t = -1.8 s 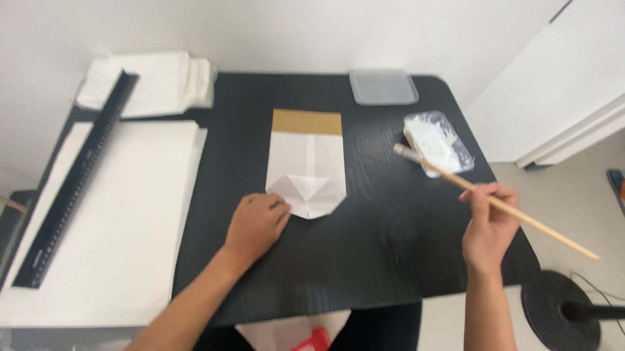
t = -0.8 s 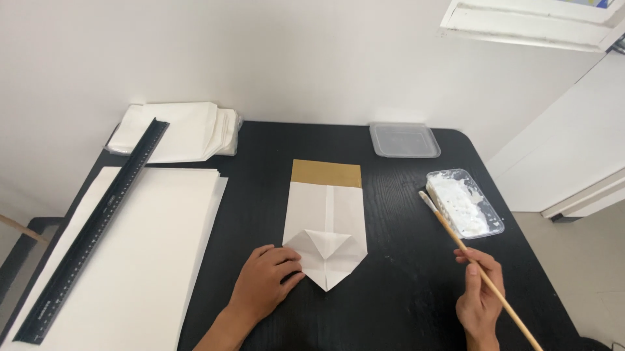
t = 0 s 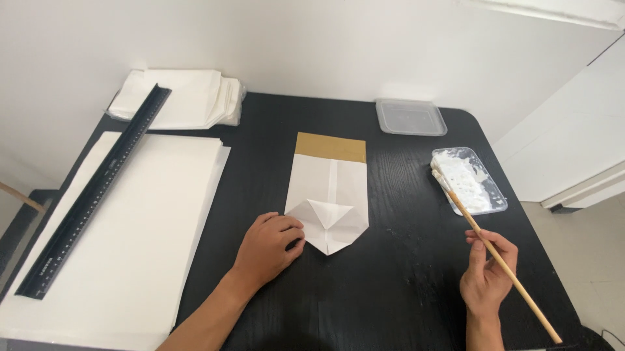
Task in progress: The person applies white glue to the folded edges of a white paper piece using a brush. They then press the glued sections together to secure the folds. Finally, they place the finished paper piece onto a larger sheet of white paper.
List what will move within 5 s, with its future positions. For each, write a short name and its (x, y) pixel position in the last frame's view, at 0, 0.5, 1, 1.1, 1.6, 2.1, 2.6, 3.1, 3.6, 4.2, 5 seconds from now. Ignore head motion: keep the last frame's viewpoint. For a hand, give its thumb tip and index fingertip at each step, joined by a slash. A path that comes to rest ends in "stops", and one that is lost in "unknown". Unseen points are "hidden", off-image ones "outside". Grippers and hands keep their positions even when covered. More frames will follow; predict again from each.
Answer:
long wooden glue brush: (493, 251) (584, 226) (538, 192) (547, 189) (556, 177) (494, 180) (426, 208) (397, 221) (396, 228) (404, 244) (399, 219)
left hand: (300, 238)/(301, 240) (303, 235)/(303, 231) (303, 235)/(301, 232) (301, 235)/(301, 234) (305, 237)/(301, 234) (306, 240)/(303, 237) (302, 239)/(300, 234) (301, 242)/(298, 220) (305, 241)/(303, 218) (307, 240)/(313, 214) (307, 239)/(307, 205)
right hand: (479, 240)/(485, 232) (566, 207)/(560, 210) (519, 192)/(516, 192) (526, 189)/(522, 188) (530, 178)/(525, 178) (482, 181)/(477, 181) (413, 202)/(400, 208) (373, 224)/(367, 219) (372, 231)/(366, 226) (379, 244)/(372, 243) (370, 224)/(361, 220)

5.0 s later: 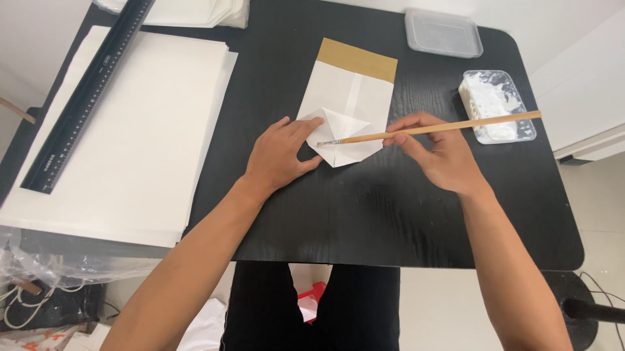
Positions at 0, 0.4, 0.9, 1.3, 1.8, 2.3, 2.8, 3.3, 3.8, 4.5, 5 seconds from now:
long wooden glue brush: (429, 129) (424, 128) (428, 140) (438, 151) (599, 104) (562, 109) (575, 96) (458, 138) (423, 144) (443, 163) (422, 130)
right hand: (395, 134)/(385, 130) (392, 133)/(381, 129) (389, 146)/(378, 142) (395, 157)/(386, 153) (573, 101)/(572, 106) (532, 107)/(530, 111) (565, 89)/(562, 96) (419, 142)/(415, 139) (385, 146)/(380, 141) (400, 161)/(391, 157) (388, 134)/(381, 132)

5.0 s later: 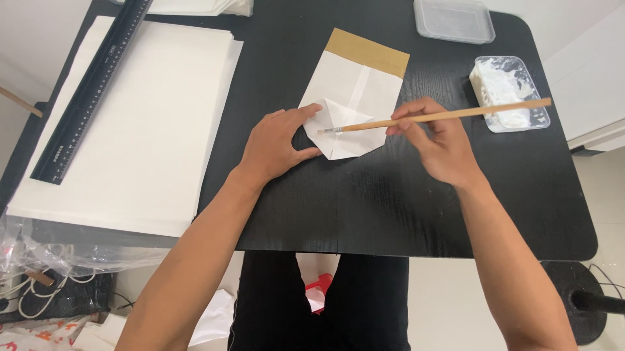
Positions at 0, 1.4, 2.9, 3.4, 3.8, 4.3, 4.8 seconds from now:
long wooden glue brush: (435, 116) (419, 109) (454, 112) (448, 127) (460, 126) (462, 134) (464, 130)
right hand: (398, 121)/(391, 119) (389, 116)/(379, 114) (417, 118)/(406, 116) (409, 130)/(401, 131) (421, 129)/(412, 130) (415, 133)/(405, 138) (424, 132)/(412, 133)

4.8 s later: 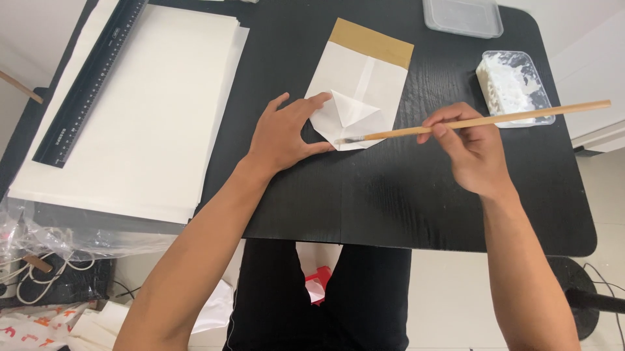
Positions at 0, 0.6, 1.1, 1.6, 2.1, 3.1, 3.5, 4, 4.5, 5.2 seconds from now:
long wooden glue brush: (473, 122) (444, 116) (495, 152) (480, 197) (475, 201) (477, 209) (476, 208) (481, 203) (479, 208) (483, 208)
folded white paper bag with brown strip: (360, 85) (356, 85) (350, 91) (351, 93) stops
left hand: (334, 149)/(330, 95) (332, 151)/(331, 98) (341, 153)/(340, 109) (355, 163)/(362, 145) (351, 161)/(364, 144) (351, 162)/(364, 144) (351, 162)/(364, 143) (352, 161)/(364, 143) (351, 161)/(364, 142) (349, 160)/(360, 136)
right hand: (432, 123)/(420, 124) (411, 116)/(403, 117) (464, 145)/(457, 142) (470, 190)/(462, 186) (458, 192)/(452, 188) (456, 198)/(452, 195) (454, 197)/(449, 194) (461, 189)/(456, 187) (456, 194)/(451, 192) (460, 196)/(457, 193)

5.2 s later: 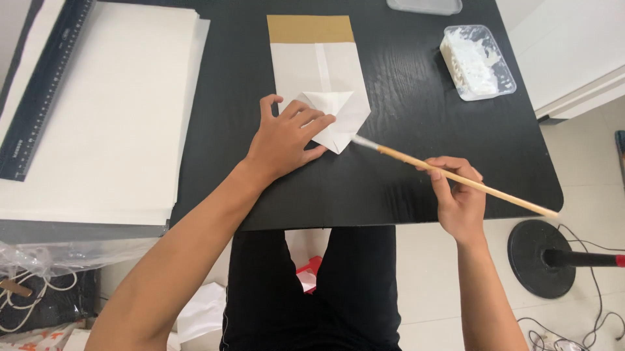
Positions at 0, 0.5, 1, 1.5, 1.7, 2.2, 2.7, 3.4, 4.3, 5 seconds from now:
long wooden glue brush: (454, 176) (488, 157) (437, 103) (391, 83) (387, 89) (386, 102) (407, 104) (396, 95) (428, 104) (432, 173)
left hand: (324, 145)/(332, 119) (301, 134)/(302, 99) (290, 128)/(287, 92) (292, 131)/(289, 88) (295, 131)/(291, 87) (296, 134)/(294, 85) (301, 135)/(296, 86) (300, 138)/(299, 91) stops
right hand: (433, 167)/(430, 165) (468, 151)/(465, 143) (399, 106)/(397, 100) (356, 91)/(351, 88) (352, 95)/(348, 92) (352, 107)/(343, 106) (368, 110)/(359, 111) (359, 101)/(352, 98) (381, 108)/(375, 109) (412, 163)/(409, 161)

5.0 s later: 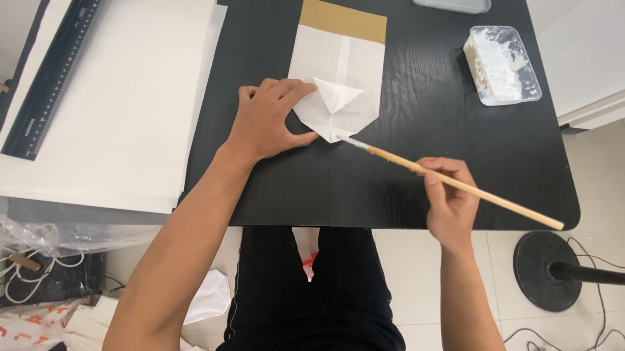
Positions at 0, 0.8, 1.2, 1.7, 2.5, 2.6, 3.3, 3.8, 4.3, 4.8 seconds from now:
long wooden glue brush: (448, 180) (443, 193) (447, 192) (444, 194) (468, 187) (529, 165) (505, 103) stops
left hand: (317, 135)/(317, 90) (316, 136)/(318, 92) (318, 138)/(319, 93) (318, 138)/(318, 93) (318, 137)/(319, 92) (318, 134)/(317, 92) (323, 130)/(322, 85) (325, 123)/(321, 84) (324, 121)/(319, 81) (324, 118)/(320, 81)
right hand: (428, 169)/(425, 166) (418, 178)/(415, 177) (423, 176)/(420, 173) (419, 179)/(416, 178) (447, 171)/(445, 170) (513, 148)/(512, 148) (518, 145)/(537, 83) (429, 114)/(426, 110) (349, 104)/(345, 101) (341, 101)/(338, 96)

